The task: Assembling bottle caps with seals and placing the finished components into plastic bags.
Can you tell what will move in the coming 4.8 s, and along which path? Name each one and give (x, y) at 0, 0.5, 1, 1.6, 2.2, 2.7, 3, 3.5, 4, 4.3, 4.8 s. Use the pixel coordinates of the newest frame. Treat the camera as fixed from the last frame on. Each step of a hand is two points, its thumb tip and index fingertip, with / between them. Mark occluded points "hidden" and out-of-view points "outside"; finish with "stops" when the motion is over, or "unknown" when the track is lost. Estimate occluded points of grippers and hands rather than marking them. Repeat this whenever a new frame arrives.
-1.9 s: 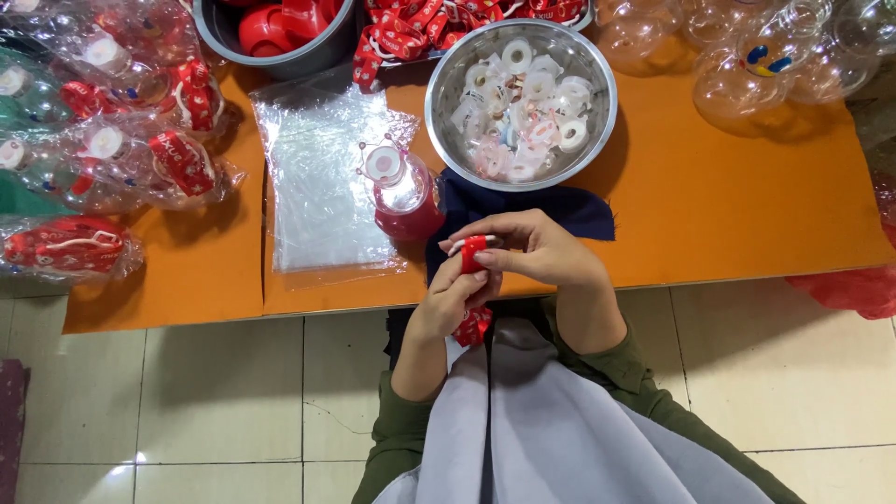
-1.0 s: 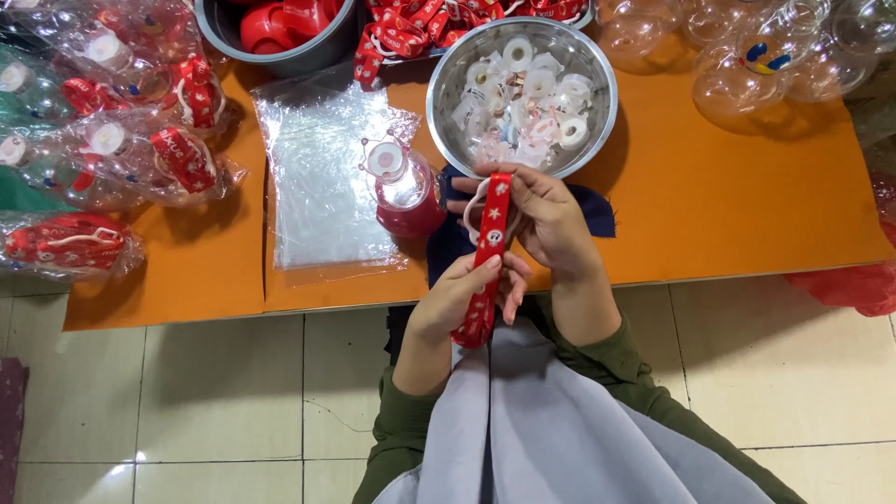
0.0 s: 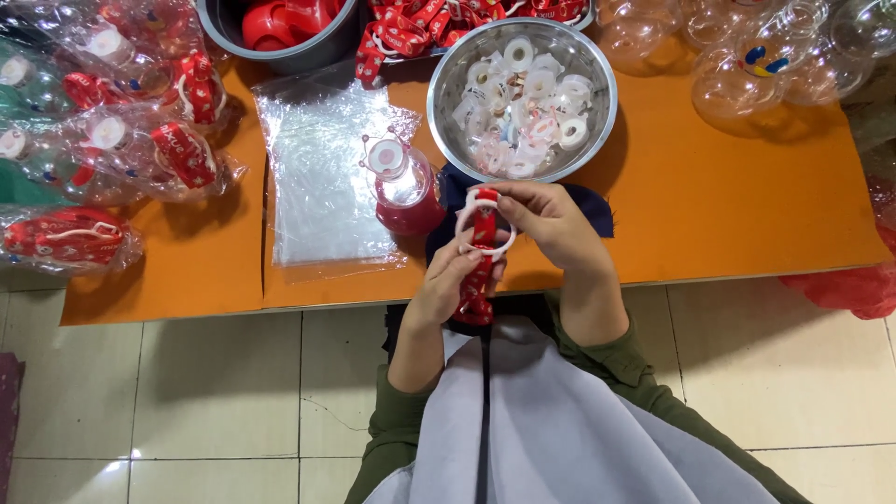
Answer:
red lanyard with white ring: (480, 249) (473, 230) (466, 257) (479, 240) (473, 224) (458, 245) (454, 248) (475, 266) (475, 233) (471, 207) (503, 170)
left hand: (480, 253)/(503, 233) (472, 228)/(493, 239) (434, 220)/(453, 221) (482, 239)/(499, 232) (476, 233)/(493, 237) (397, 215)/(443, 191) (430, 220)/(428, 190) (453, 234)/(450, 181) (466, 249)/(471, 222) (445, 245)/(448, 238) (421, 230)/(414, 217)
right hand: (500, 198)/(480, 183) (481, 159)/(477, 143) (470, 234)/(465, 196) (494, 188)/(500, 182) (482, 161)/(490, 159) (471, 242)/(467, 230) (477, 225)/(461, 205) (465, 239)/(459, 214) (490, 193)/(493, 179) (515, 150)/(519, 143) (561, 128)/(560, 114)

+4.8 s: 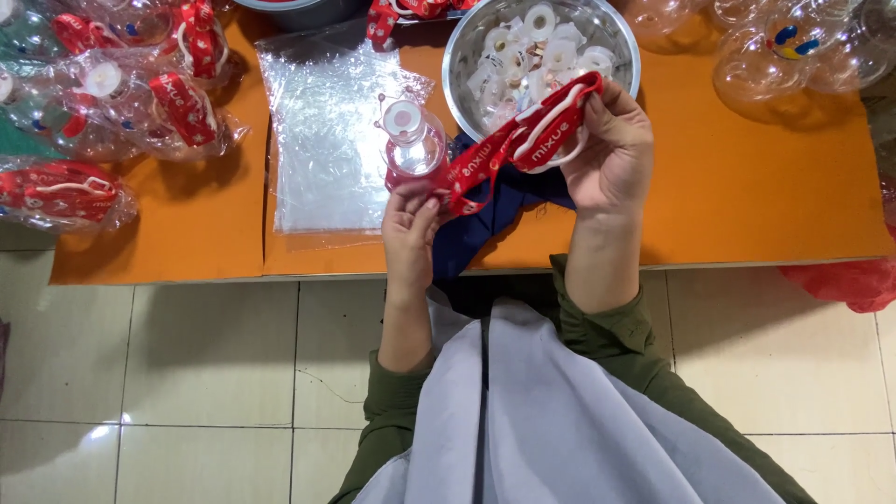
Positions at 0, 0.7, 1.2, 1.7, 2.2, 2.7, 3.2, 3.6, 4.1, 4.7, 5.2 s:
red lanyard with white ring: (525, 141) (547, 163) (547, 169) (568, 162) (562, 145) (549, 141) (539, 150) (548, 156) (551, 154) (561, 156) (541, 178)
left hand: (435, 201)/(427, 187) (451, 225)/(439, 205) (419, 226)/(425, 208) (470, 222)/(472, 196) (505, 236)/(509, 203) (494, 210)/(487, 176) (499, 186)/(500, 174) (454, 231)/(462, 232) (467, 228)/(466, 225) (460, 228)/(464, 210) (460, 203)/(456, 190)
right hand: (591, 98)/(591, 83) (623, 119)/(624, 111) (615, 128)/(618, 118) (637, 128)/(639, 119) (623, 105)/(629, 88) (600, 103)/(604, 88) (577, 121)/(582, 109) (605, 115)/(613, 99) (606, 114)/(615, 99) (622, 118)/(632, 102) (591, 148)/(599, 139)

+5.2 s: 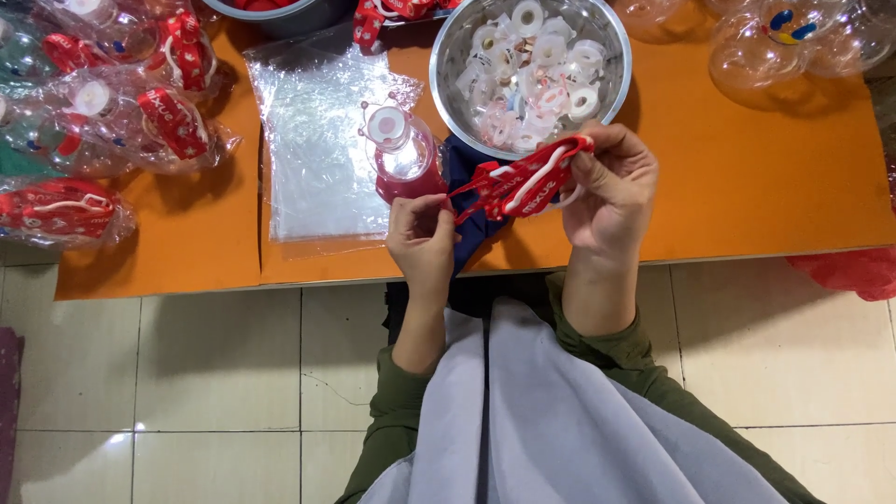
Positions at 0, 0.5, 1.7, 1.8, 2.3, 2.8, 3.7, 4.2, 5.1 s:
red lanyard with white ring: (529, 181) (558, 171) (568, 171) (572, 169) (513, 176) (529, 181) (461, 201) (465, 190) (453, 216)
left hand: (450, 208)/(445, 195) (492, 237)/(503, 217) (503, 254)/(499, 259) (504, 254)/(498, 250) (415, 213)/(433, 239) (489, 229)/(471, 208) (444, 199)/(469, 202) (451, 202)/(475, 195) (432, 184)/(464, 196)
right hand: (577, 149)/(585, 139) (614, 127)/(625, 118) (623, 120)/(633, 111) (630, 115)/(640, 107) (578, 137)/(587, 129) (548, 156)/(558, 142) (480, 183)/(481, 166) (496, 168)/(489, 156) (472, 201)/(455, 185)

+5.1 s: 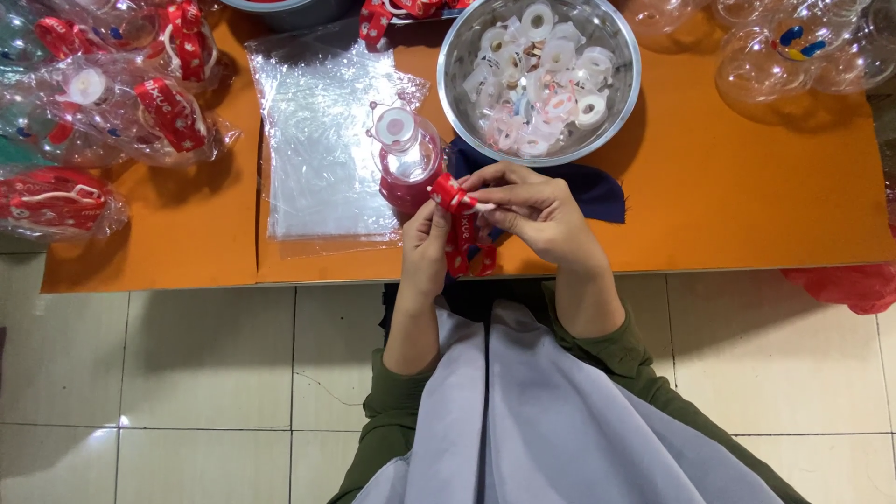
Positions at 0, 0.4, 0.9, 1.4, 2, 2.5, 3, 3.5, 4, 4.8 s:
red lanyard with white ring: (463, 224) (463, 224) (450, 233) (419, 227) (442, 222) (467, 223) (488, 211) (494, 202) (492, 200) (500, 205)
navy blue cloth: (553, 189) (553, 189) (553, 189) (529, 203) (577, 196) (640, 164) (646, 169) stops
left hand: (442, 191)/(474, 204) (403, 193)/(449, 168) (443, 232)/(415, 185) (399, 226)/(376, 195) (437, 220)/(423, 196) (463, 219)/(452, 191) (485, 209)/(478, 187) (490, 213)/(465, 201) (366, 209)/(368, 218) (339, 194)/(326, 184)
right hand: (484, 210)/(467, 193) (484, 211)/(462, 205) (500, 198)/(478, 187) (495, 231)/(496, 223) (502, 232)/(498, 223) (551, 202)/(557, 198) (497, 218)/(493, 199) (509, 192)/(512, 189) (504, 197)/(505, 192) (380, 173)/(411, 109)

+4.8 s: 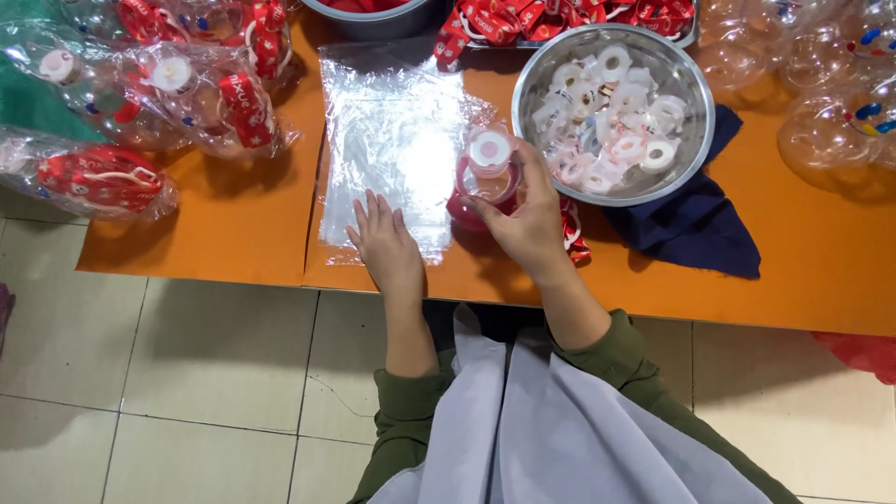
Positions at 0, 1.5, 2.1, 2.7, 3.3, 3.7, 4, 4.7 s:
clear plastic bag: (389, 161) (509, 219) (539, 247) (522, 237) (506, 231) (498, 243) (483, 233) (471, 234)
left hand: (397, 210)/(383, 197) (437, 290)/(467, 286) (454, 282)/(483, 274) (441, 256)/(441, 238) (392, 236)/(395, 225) (371, 248)/(376, 238) (350, 244)/(351, 232) (357, 239)/(361, 228)
right hand: (456, 199)/(500, 141) (647, 288)/(569, 236) (666, 223)/(589, 244) (604, 263)/(597, 266) (609, 242)/(606, 254) (623, 224)/(619, 230) (632, 221)/(629, 228) (595, 266)/(587, 290)

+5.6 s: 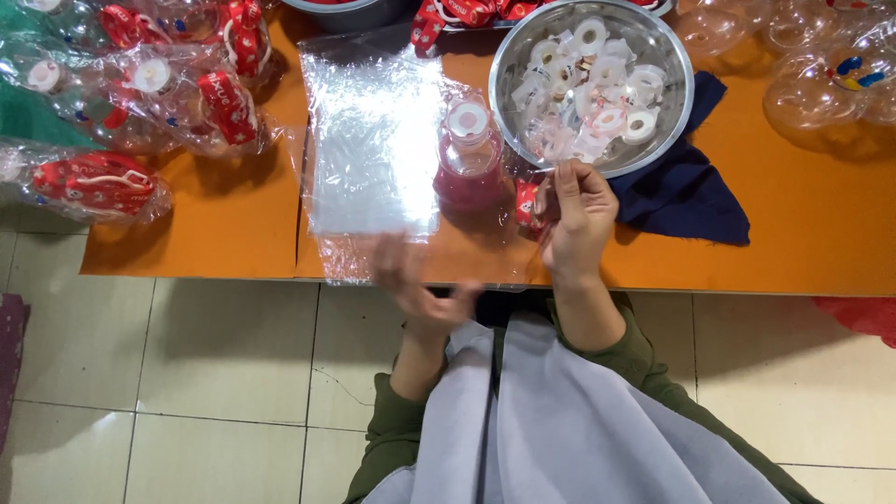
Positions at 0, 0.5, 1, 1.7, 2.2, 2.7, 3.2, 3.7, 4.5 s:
clear plastic bag: (434, 224) (442, 217) (446, 222) (403, 182) (381, 177) (386, 170) (390, 169) (394, 169) (403, 151)
clear snowman bottle with red base: (469, 157) (469, 157) (469, 157) (469, 157) (467, 155) (489, 176) (497, 185) (491, 196) (591, 170)
left hand: (482, 285)/(422, 240) (505, 271)/(500, 252) (491, 259)/(494, 240) (403, 270)/(409, 248) (349, 249)/(353, 230) (371, 243)/(378, 226) (378, 245)/(367, 217) (381, 233)/(379, 217) (407, 231)/(412, 200)
right hand: (567, 162)/(554, 178) (533, 183)/(521, 195) (547, 180)/(535, 187) (528, 187)/(514, 193) (441, 164)/(457, 110) (476, 194)/(537, 137) (489, 204)/(593, 124) (482, 221)/(507, 165) (660, 195)/(673, 138)

